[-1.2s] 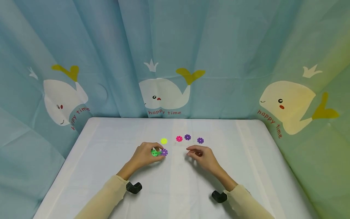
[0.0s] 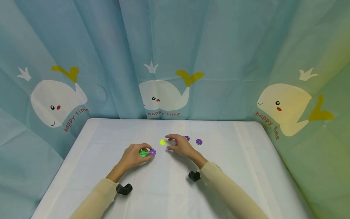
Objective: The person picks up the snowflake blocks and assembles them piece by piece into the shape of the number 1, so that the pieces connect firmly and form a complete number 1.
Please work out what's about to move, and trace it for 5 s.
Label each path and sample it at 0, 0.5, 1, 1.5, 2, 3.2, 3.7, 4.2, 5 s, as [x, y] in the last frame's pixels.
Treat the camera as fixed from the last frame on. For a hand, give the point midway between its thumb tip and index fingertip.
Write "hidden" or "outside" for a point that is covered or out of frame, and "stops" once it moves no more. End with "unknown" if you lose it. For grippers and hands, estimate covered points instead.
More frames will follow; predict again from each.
chain of connected snowflake blocks: [145, 153] [145, 153] [144, 152] [145, 152] [147, 151] [159, 148] [164, 149] stops
yellow snowflake block: [162, 142] [163, 142] [162, 143] [162, 145] [164, 146] [187, 147] [181, 148] [179, 148] [178, 149]
left hand: [159, 154] [158, 153] [158, 153] [158, 153] [161, 152] [173, 149] [178, 150] stops
right hand: [173, 142] [170, 142] [169, 144] [168, 146] [170, 146] [193, 148] [188, 149] stops

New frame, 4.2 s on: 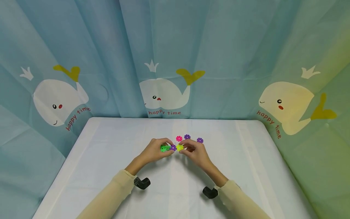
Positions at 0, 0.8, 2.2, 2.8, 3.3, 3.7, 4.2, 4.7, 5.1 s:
yellow snowflake block: [180, 147] [179, 148] [179, 149] [179, 151] [178, 153] [177, 153] [170, 151] stops
left hand: [180, 149] [180, 151] [181, 150] [183, 153] [184, 155] [183, 155] [177, 153] stops
right hand: [186, 148] [186, 149] [187, 149] [188, 152] [186, 154] [186, 153] [202, 150] [210, 145] [209, 139]

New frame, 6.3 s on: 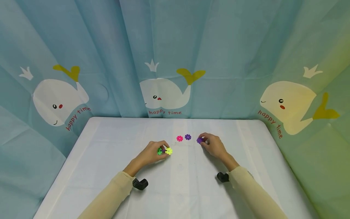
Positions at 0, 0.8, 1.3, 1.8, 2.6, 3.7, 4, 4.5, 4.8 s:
chain of connected snowflake blocks: [161, 151] [162, 150] [164, 149] [164, 148] [168, 147] stops
yellow snowflake block: [169, 151] [170, 149] [171, 148] [172, 147] [177, 146] stops
purple snowflake block: [200, 140] [201, 142] [203, 143] [199, 143] [186, 146] [184, 148] stops
left hand: [175, 152] [177, 151] [178, 149] [179, 149] [183, 148] [185, 150] stops
right hand: [207, 141] [209, 143] [210, 144] [207, 144] [194, 146] [191, 148] stops

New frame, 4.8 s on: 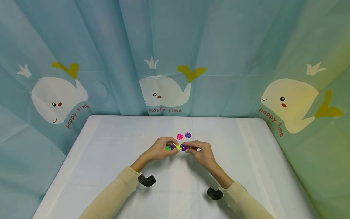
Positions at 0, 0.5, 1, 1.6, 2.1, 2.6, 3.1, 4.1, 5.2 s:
chain of connected snowflake blocks: [170, 147] [168, 147] [168, 147] [170, 149] [169, 151] [164, 150] [150, 148] [148, 147] [151, 145]
yellow snowflake block: [178, 147] [177, 147] [177, 147] [176, 150] [174, 152] [169, 150] [155, 147] [153, 147] [156, 145]
purple snowflake block: [183, 147] [182, 146] [182, 147] [181, 149] [180, 151] [175, 150] [160, 147] [159, 146] [162, 145]
left hand: [185, 149] [184, 148] [184, 149] [186, 150] [186, 153] [181, 151] [167, 149] [165, 148] [168, 146]
right hand: [191, 148] [190, 146] [191, 147] [190, 149] [189, 152] [193, 150] [208, 146] [195, 135] [195, 137]

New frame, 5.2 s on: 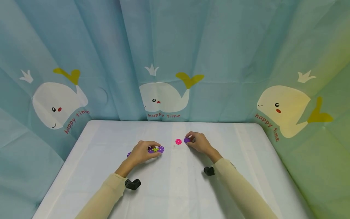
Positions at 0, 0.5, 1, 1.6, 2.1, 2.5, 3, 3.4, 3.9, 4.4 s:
chain of connected snowflake blocks: [150, 150] [151, 149] [153, 148] [155, 147] [157, 147] [160, 148] [160, 148] [160, 148] stops
yellow snowflake block: [155, 150] [156, 149] [158, 148] [159, 147] [162, 146] [164, 147] stops
purple snowflake block: [161, 149] [161, 148] [163, 147] [165, 146] [168, 146] [170, 146] [171, 146] [171, 147] stops
purple snowflake block: [186, 140] [189, 141] [196, 140] [197, 142] [189, 143] [181, 145] [177, 146] [177, 147] stops
left hand: [167, 151] [167, 150] [170, 149] [172, 148] [174, 148] [177, 148] [177, 148] [177, 149] [177, 150] [179, 152]
right hand: [193, 141] [195, 141] [202, 140] [205, 143] [196, 145] [188, 146] [184, 146] [184, 147] [183, 149] [185, 150]

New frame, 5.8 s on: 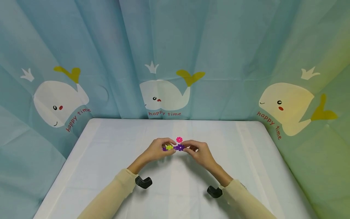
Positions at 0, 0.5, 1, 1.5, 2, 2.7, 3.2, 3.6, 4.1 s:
chain of connected snowflake blocks: [165, 148] [167, 151] [166, 153] [159, 153] [147, 152] [147, 150] stops
yellow snowflake block: [170, 147] [169, 151] [167, 153] [160, 153] [148, 151] [148, 150] [149, 150] stops
purple snowflake block: [175, 148] [174, 151] [171, 154] [165, 154] [152, 151] [153, 150] stops
purple snowflake block: [180, 147] [179, 151] [176, 154] [170, 153] [157, 150] [158, 149] stops
left hand: [183, 149] [184, 152] [183, 156] [176, 155] [164, 152] [164, 150] stops
right hand: [189, 148] [188, 152] [185, 154] [186, 153] [193, 148] [188, 139] [186, 141] stops

